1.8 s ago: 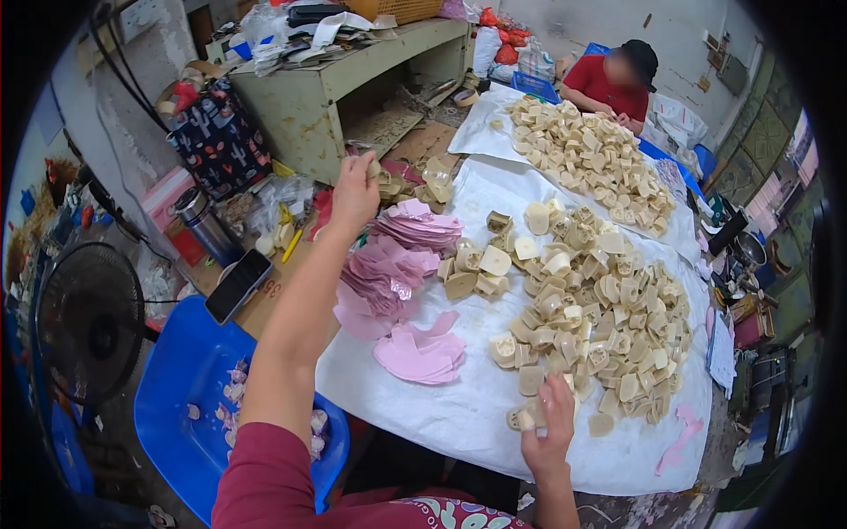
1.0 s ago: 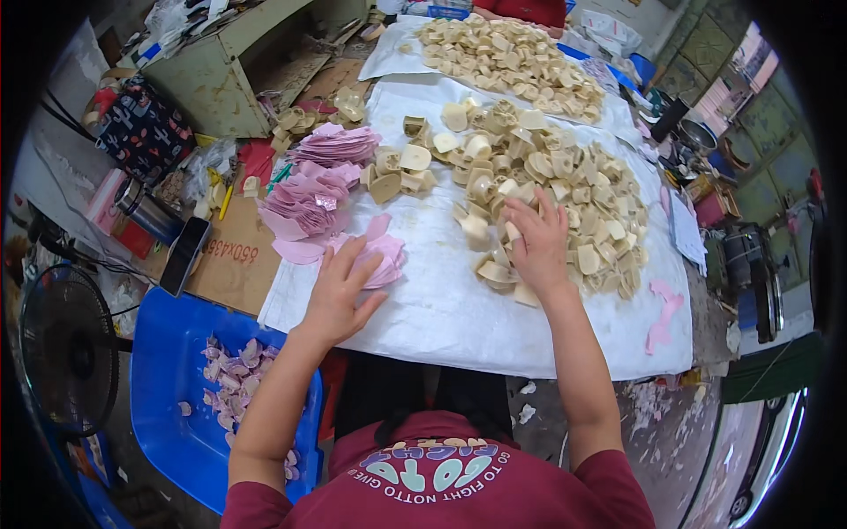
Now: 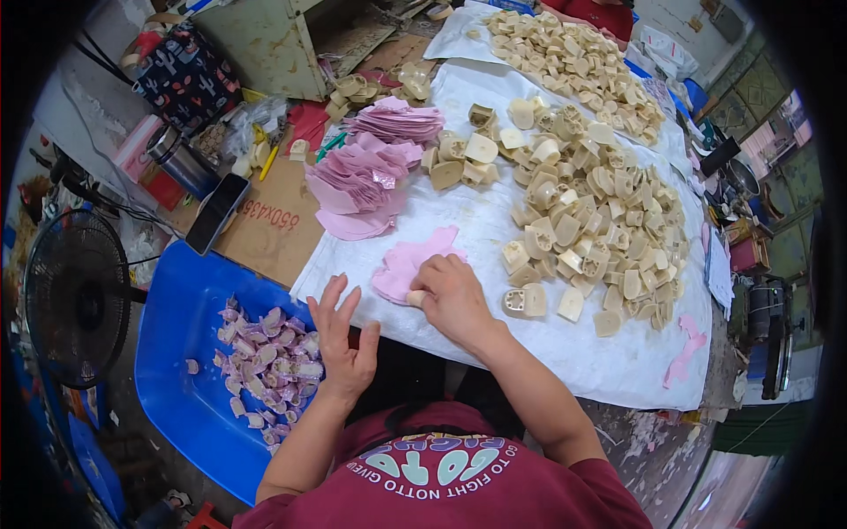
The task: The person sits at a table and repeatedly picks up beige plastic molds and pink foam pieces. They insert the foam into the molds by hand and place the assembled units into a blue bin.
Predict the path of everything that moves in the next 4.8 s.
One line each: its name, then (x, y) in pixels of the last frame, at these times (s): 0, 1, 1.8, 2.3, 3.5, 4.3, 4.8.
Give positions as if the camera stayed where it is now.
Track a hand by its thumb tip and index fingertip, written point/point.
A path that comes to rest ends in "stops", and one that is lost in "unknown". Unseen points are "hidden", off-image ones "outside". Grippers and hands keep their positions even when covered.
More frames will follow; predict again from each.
beige plastic mold: (524, 300) (524, 300) (536, 295) (494, 317) (498, 314) (480, 300) (483, 304)
pink foam strip: (430, 258) (539, 225) (468, 260) (514, 255) (527, 268) (479, 247) (475, 248)
left hand: (372, 324)/(359, 291) (439, 323)/(422, 284) (457, 265)/(464, 252) (493, 254)/(506, 287) (504, 265)/(527, 286) (459, 253)/(492, 257) (460, 260)/(478, 246)
right hand: (421, 294)/(417, 287) (542, 258)/(544, 245) (526, 313)/(539, 283) (489, 342)/(506, 303) (493, 360)/(486, 338) (577, 294)/(593, 265) (483, 313)/(485, 293)

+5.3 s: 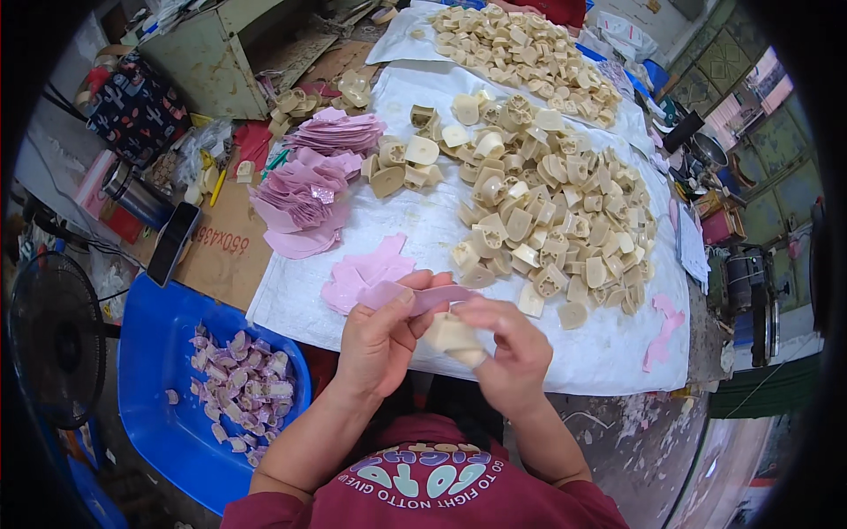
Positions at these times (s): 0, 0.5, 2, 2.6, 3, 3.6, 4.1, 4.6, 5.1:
pink foam strip: (421, 296) (423, 309) (434, 344) (440, 327) (445, 334) (473, 331) (448, 314) (452, 336) (435, 320)
left hand: (406, 288)/(427, 271) (418, 314)/(448, 285) (441, 333)/(456, 278) (433, 307)/(436, 301) (437, 349)/(443, 337) (426, 361)/(440, 353) (448, 336)/(446, 320) (446, 325)/(440, 310) (436, 330)/(435, 319)
right hand: (457, 345)/(460, 319) (460, 352)/(463, 335) (463, 345)/(455, 329) (447, 330)/(452, 311) (453, 352)/(456, 321) (489, 348)/(471, 323) (465, 337)/(468, 312) (469, 331)/(462, 315) (460, 326)/(453, 320)

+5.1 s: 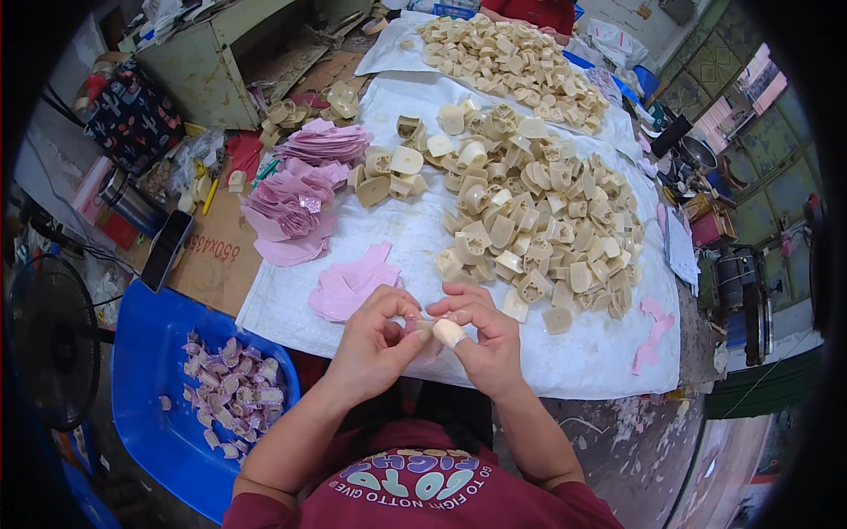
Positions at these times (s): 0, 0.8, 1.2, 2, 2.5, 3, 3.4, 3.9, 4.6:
beige plastic mold: (429, 332) (430, 331) (418, 326) (434, 329) (432, 348) (434, 326) (435, 313) (428, 300) (420, 294)
pink foam strip: (420, 325) (428, 326) (419, 320) (435, 329) (429, 351) (434, 325) (434, 311) (428, 290) (418, 288)
left hand: (421, 335)/(419, 324) (414, 303)/(410, 261) (406, 301)/(393, 254) (435, 358)/(401, 251) (415, 364)/(434, 318) (439, 340)/(431, 299) (445, 323)/(426, 287) (435, 319)/(414, 282) (402, 296)/(437, 277)
right hand: (444, 331)/(436, 325) (438, 325)/(419, 292) (419, 325)/(405, 290) (464, 303)/(440, 282) (448, 332)/(436, 323) (458, 305)/(443, 303) (462, 295)/(444, 288) (443, 300)/(434, 272) (429, 316)/(439, 271)

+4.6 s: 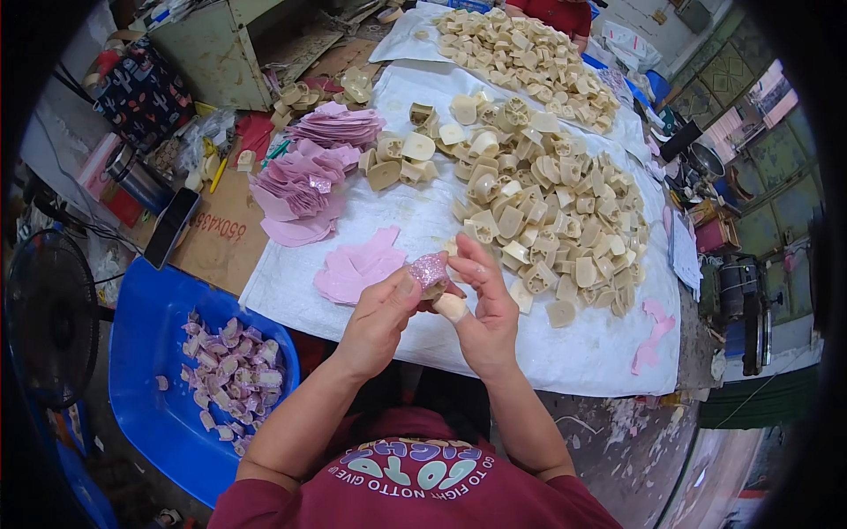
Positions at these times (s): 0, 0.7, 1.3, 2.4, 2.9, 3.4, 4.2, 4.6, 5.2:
beige plastic mold: (429, 278) (386, 307) hidden hidden hidden hidden hidden hidden hidden
pink foam strip: (427, 271) (387, 298) hidden hidden hidden hidden hidden hidden hidden
beige plastic mold: (521, 296) (521, 296) (521, 296) (521, 296) (493, 269) (437, 327) (438, 322) (433, 310) (432, 325)
pink foam strip: hidden hidden (373, 255) (430, 244) (445, 267) (419, 294) (414, 291) (430, 293) (439, 307)
left hand: (412, 277)/(446, 262) (361, 294)/(399, 306) (294, 314)/(271, 268) (414, 239)/(428, 227) (452, 264)/(471, 253) (390, 277)/(416, 272) (398, 286)/(426, 277) (404, 297)/(419, 290) (423, 312)/(431, 283)
right hand: (436, 300)/(448, 256) (389, 329)/(388, 281) (367, 298)/(367, 287) (465, 295)/(463, 262) (499, 280)/(497, 255) (449, 336)/(452, 312) (451, 327)/(456, 305) (455, 329)/(451, 303) (456, 331)/(444, 313)

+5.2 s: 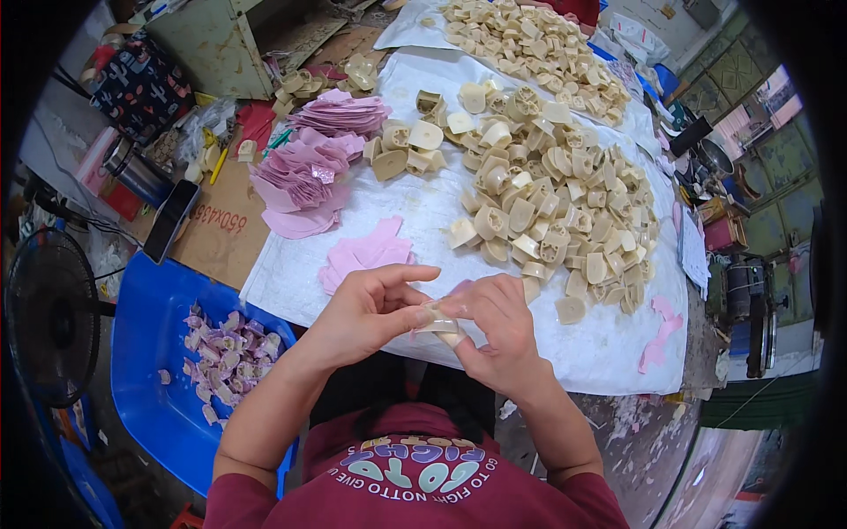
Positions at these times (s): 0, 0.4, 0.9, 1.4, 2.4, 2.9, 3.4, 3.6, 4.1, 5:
beige plastic mold: (439, 321) (439, 319) (441, 302) (441, 300) (441, 320) (435, 301) (439, 320) (436, 312) (431, 299) (444, 304)
pink foam strip: (447, 303) (441, 303) (430, 319) (428, 313) (449, 309) (432, 295) (436, 323) (428, 312) (430, 304) (448, 301)
left hand: (430, 309)/(439, 278) (425, 312)/(435, 303) (423, 279)/(441, 276) (429, 286)/(434, 282) (418, 335)/(432, 327) (427, 312)/(436, 302) (441, 313)/(434, 305) (440, 313)/(432, 304) (407, 269)/(438, 251) (433, 281)/(438, 241)
right hand: (464, 329)/(452, 309) (461, 326)/(450, 305) (445, 307)/(450, 291) (439, 314)/(445, 297) (474, 319)/(457, 297) (445, 325)/(451, 303) (453, 313)/(454, 299) (454, 310)/(451, 300) (446, 330)/(451, 289) (452, 314)/(443, 272)

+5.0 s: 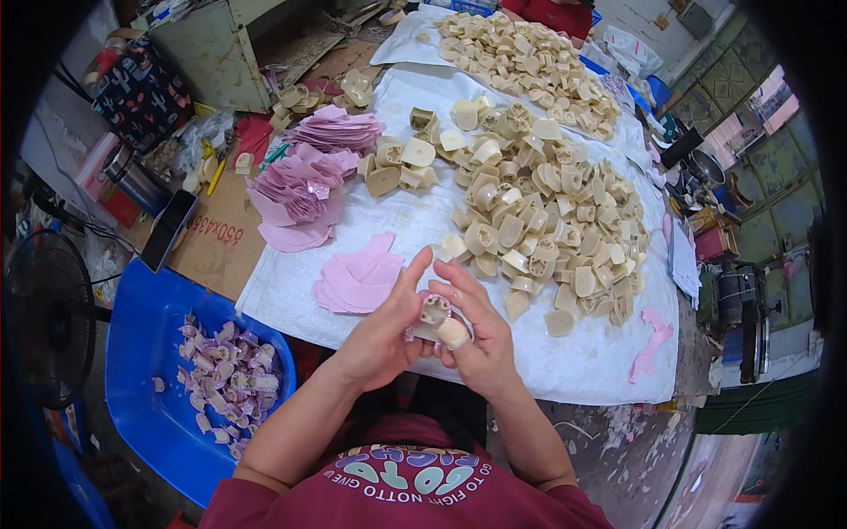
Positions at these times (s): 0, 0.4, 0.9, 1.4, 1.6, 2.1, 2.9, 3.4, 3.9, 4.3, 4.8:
beige plastic mold: (434, 317) (441, 320) (443, 331) (433, 337) (431, 341) (425, 317) (423, 312) (437, 310) hidden hidden hidden
pink foam strip: (438, 315) (439, 318) (440, 335) (427, 340) (428, 341) (426, 312) (419, 307) (433, 303) hidden hidden hidden
pink foam strip: hidden hidden hidden hidden hidden hidden hidden hidden hidden (369, 265) (440, 273)
left hand: (424, 295)/(428, 256) (439, 339)/(425, 252) (421, 342)/(462, 281) (408, 350)/(420, 319) (417, 357)/(420, 321) (429, 332)/(410, 304) (422, 324)/(416, 292) (434, 327)/(433, 286) (273, 297)/(281, 307) (232, 337)/(212, 320) (364, 328)/(351, 298)
right hand: (442, 327)/(433, 286) (454, 330)/(436, 294) (462, 309)/(441, 299) (443, 326)/(433, 316) (446, 327)/(435, 320) (447, 301)/(432, 290) (439, 314)/(425, 284) (453, 301)/(432, 324) (369, 343)/(368, 349) (369, 301)/(369, 286) (447, 303)/(451, 293)

